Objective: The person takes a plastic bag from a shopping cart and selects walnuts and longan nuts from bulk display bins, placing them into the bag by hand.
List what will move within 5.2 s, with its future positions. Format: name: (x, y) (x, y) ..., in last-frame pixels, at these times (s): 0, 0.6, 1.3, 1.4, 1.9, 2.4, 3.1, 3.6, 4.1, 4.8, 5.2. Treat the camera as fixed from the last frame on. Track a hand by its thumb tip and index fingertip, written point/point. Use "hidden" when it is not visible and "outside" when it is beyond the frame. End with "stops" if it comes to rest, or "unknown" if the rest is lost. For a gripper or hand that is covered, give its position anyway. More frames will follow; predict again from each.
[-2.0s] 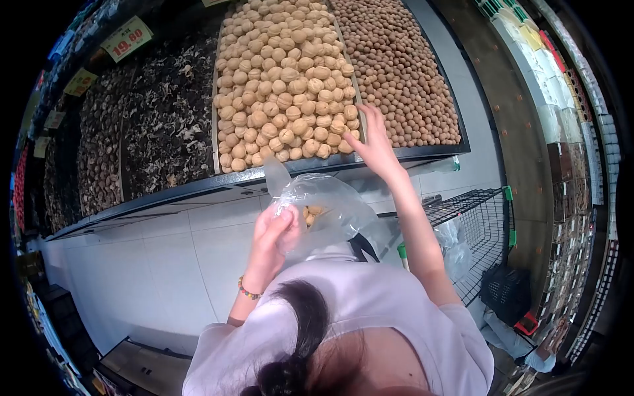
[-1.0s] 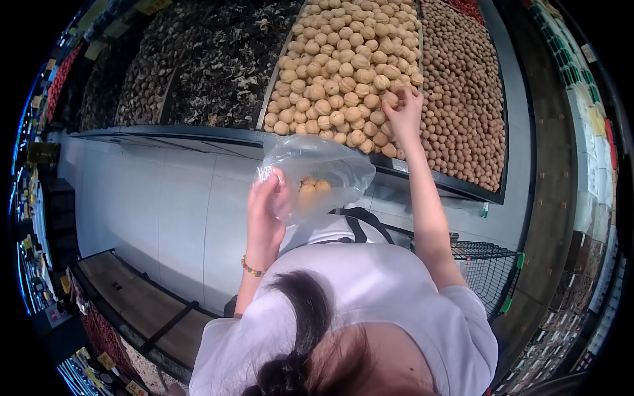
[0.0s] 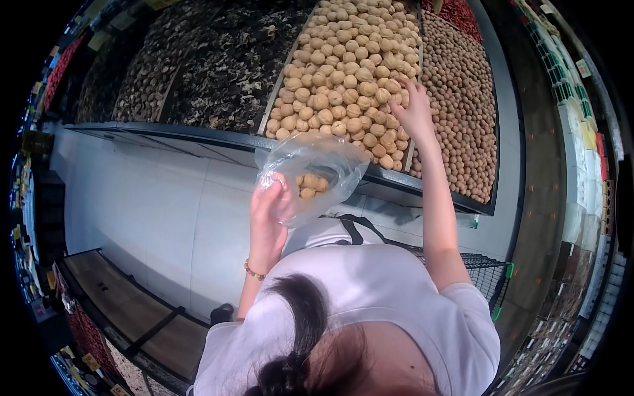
clear plastic bag with walnuts: (311, 178) (305, 183) (319, 179) (315, 181) (300, 174) (290, 176) (317, 168) (294, 174) (271, 185) (281, 184) (296, 173)
tan walnut: (393, 86) (386, 84) (321, 186) (317, 186) hidden hidden hidden hidden hidden hidden hidden
tan walnut: hidden hidden hidden hidden hidden (364, 75) (305, 173) hidden hidden hidden hidden
tan walnut: hidden hidden hidden hidden hidden hidden hidden hidden hidden (325, 54) (293, 187)
left hand: (278, 182)/(281, 188) (272, 188)/(275, 195) (294, 188)/(291, 180) (290, 191)/(287, 182) (280, 196)/(275, 186) (270, 198)/(266, 187) (293, 193)/(288, 178) (264, 200)/(261, 189) (248, 213)/(243, 204) (254, 209)/(250, 200) (267, 202)/(268, 190)
right hand: (394, 101)/(400, 81) (380, 94)/(386, 75) (323, 189)/(317, 174) (327, 192)/(318, 179) (369, 102)/(373, 71) (363, 84)/(366, 63) (307, 184)/(301, 167) (328, 124)/(320, 117) (312, 84)/(315, 64) (318, 59)/(324, 47) (293, 196)/(293, 183)

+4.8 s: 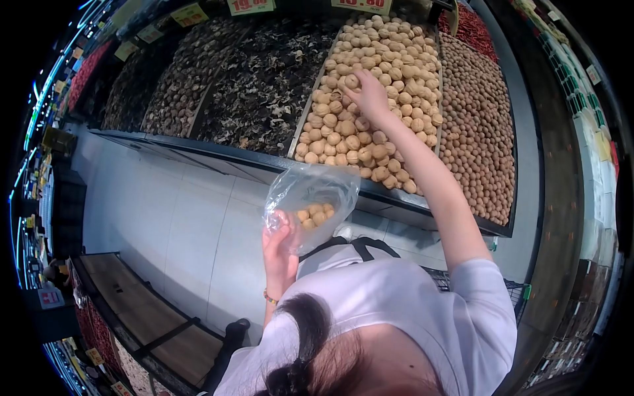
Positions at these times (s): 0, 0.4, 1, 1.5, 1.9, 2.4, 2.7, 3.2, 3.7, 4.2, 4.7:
clear plastic bag with walnuts: (312, 206) (327, 196) (324, 200) (312, 203) (308, 208) (306, 209) (302, 208) (299, 204) (296, 211) (296, 203) (321, 201)
tan walnut: (352, 82) (321, 209) (314, 205) hidden hidden hidden hidden hidden hidden hidden hidden
pair of tan walnuts: hidden hidden hidden hidden hidden hidden hidden hidden (323, 102) (343, 128) (316, 203)
left hand: (286, 228)/(283, 219) (299, 223)/(300, 212) (295, 215)/(294, 210) (267, 218)/(280, 223) (263, 222)/(276, 230) (262, 221)/(275, 229) (259, 221)/(272, 227) (259, 218)/(271, 222) (257, 227)/(268, 232) (262, 220)/(272, 223) (282, 210)/(291, 214)
right hand: (345, 87)/(350, 75) (321, 218)/(321, 206) (310, 209)/(312, 196) (339, 127)/(345, 113) (343, 132)/(344, 119) (345, 123)/(343, 109) (332, 114)/(335, 102) (307, 181)/(304, 183) (325, 116)/(318, 108) (343, 129)/(339, 104) (315, 199)/(315, 192)

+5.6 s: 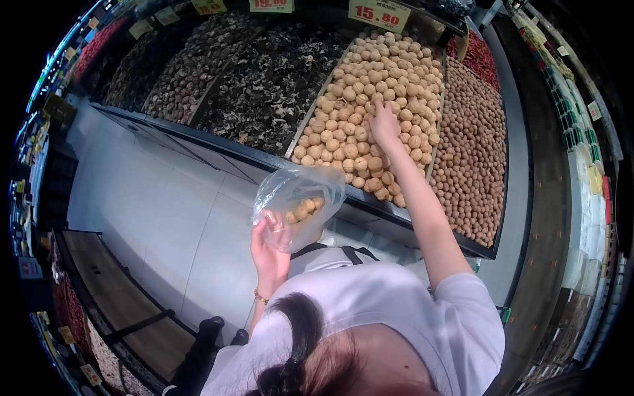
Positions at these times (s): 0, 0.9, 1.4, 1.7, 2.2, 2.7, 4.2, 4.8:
clear plastic bag with walnuts: (299, 207) (313, 198) (298, 201) (289, 204) (284, 201) (292, 199) (287, 202) (294, 203)
tan walnut: (376, 105) (305, 201) hidden hidden hidden hidden hidden hidden
tan walnut: hidden hidden hidden hidden hidden (381, 81) (359, 103) (302, 207)
left hand: (263, 220)/(270, 223) (282, 205)/(288, 210) (267, 213)/(274, 218) (257, 219)/(264, 223) (254, 218)/(260, 220) (259, 213)/(265, 218) (255, 215)/(261, 218) (263, 212)/(272, 218)
right hand: (370, 118)/(375, 104) (303, 202)/(302, 194) (369, 92)/(377, 70) (365, 91)/(370, 76) (365, 94)/(365, 85) (375, 85)/(377, 76) (359, 103)/(364, 93) (295, 218)/(297, 206)

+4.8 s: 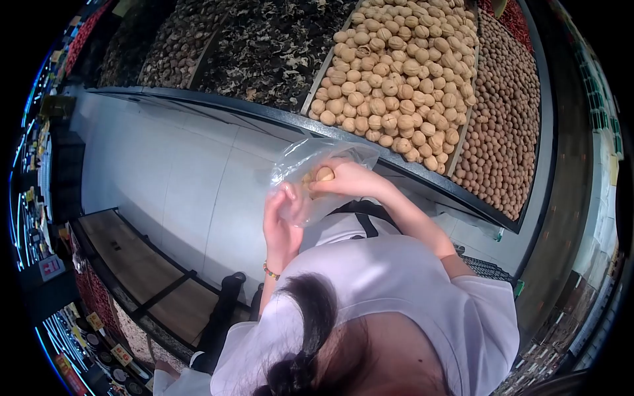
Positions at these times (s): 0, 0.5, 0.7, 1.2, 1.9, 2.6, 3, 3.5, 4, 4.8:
clear plastic bag with walnuts: (315, 180) (293, 182) (280, 193) (260, 183) (335, 193) (339, 271) (362, 258) (360, 220) (370, 218) (367, 203)
tan walnut: hidden (324, 34) (333, 37) (308, 25) hidden hidden hidden hidden hidden hidden
tan walnut: hidden hidden hidden hidden hidden hidden hidden (424, 56) (408, 168) hidden
left hand: (279, 193)/(291, 199) (253, 212)/(264, 212) (245, 224)/(256, 222) (230, 213)/(239, 210) (282, 210)/(291, 206) (315, 252)/(325, 243) (346, 218)/(355, 206) (412, 72)/(423, 63) (398, 172)/(421, 168) (450, 66)/(467, 55)
right hand: (316, 190)/(318, 174) (317, 156)/(302, 142) (330, 39)/(326, 27) (311, 25)/(311, 19) (388, 189)/(404, 175) (378, 284)/(358, 293) (407, 293)/(372, 300) (406, 264)/(370, 265) (408, 258)/(377, 260) (405, 247)/(375, 251)

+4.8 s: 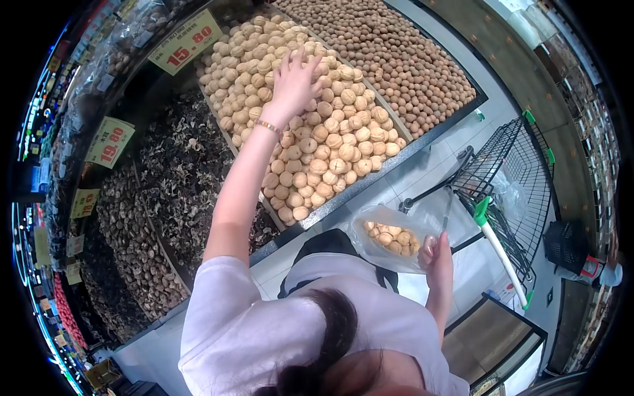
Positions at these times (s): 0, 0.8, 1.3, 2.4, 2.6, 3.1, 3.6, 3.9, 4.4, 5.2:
clear plastic bag with walnuts: (392, 238) (387, 244) (382, 246) (381, 255) (381, 254) (383, 254) (382, 253) (378, 252) (376, 237) (377, 237)
handful of tan walnuts: hidden (319, 112) (391, 240) hidden hidden hidden hidden hidden hidden hidden
handful of tan walnuts: hidden hidden hidden hidden (262, 72) (262, 74) (249, 75) (280, 116) (270, 139) (278, 233)
left hand: (318, 79)/(316, 57) (306, 87)/(328, 105) (389, 250)/(396, 233) (275, 88)/(272, 65) (275, 89)/(274, 70) (267, 77)/(261, 66) (259, 73)/(257, 71) (298, 129)/(295, 115) (275, 149)/(277, 135) (282, 237)/(288, 227)
right hand: (446, 231)/(432, 257) (439, 236)/(426, 258) (429, 229)/(416, 249) (432, 248)/(420, 268) (430, 248)/(420, 268) (430, 246)/(421, 265) (426, 244)/(417, 262) (423, 247)/(414, 263) (420, 225)/(414, 242) (418, 230)/(415, 247)

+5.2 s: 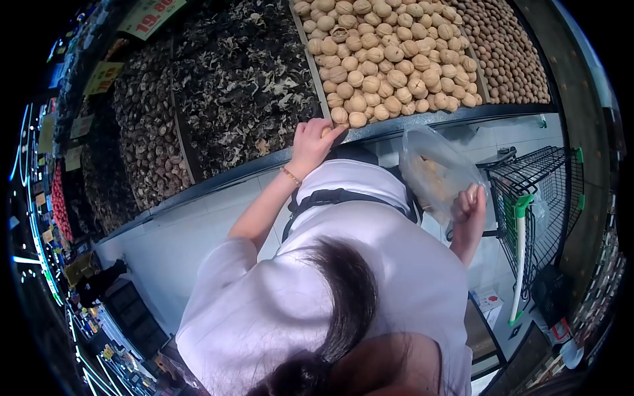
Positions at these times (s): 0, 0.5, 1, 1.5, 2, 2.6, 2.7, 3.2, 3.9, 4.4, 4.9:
clear plastic bag with walnuts: (438, 175) (422, 174) (474, 191) (511, 217) (531, 194) (525, 153) (523, 149) (517, 137) (528, 144) (535, 146) (531, 142)
handful of tan walnuts: (326, 133) (327, 130) (470, 183) (465, 194) hidden hidden hidden hidden hidden hidden hidden
tan walnut: hidden hidden hidden hidden hidden outside outside (496, 65) (523, 145) hidden hidden
left hand: (328, 139)/(341, 129) (335, 134)/(337, 129) (482, 179)/(486, 180) (476, 169)/(479, 176) (501, 80)/(495, 76) (412, 12)/outside (416, 6)/outside (505, 73)/(498, 70) (529, 157)/(518, 144) (531, 113)/(523, 99) outside
right hand: (481, 186)/(472, 202) (474, 175)/(466, 193) (506, 181)/(500, 201) (535, 204)/(529, 216) (556, 185)/(551, 201) (549, 150)/(546, 166) (548, 143)/(545, 159) (541, 128)/(540, 144) (548, 139)/(546, 149) (560, 141)/(560, 152) (558, 138)/(557, 150)

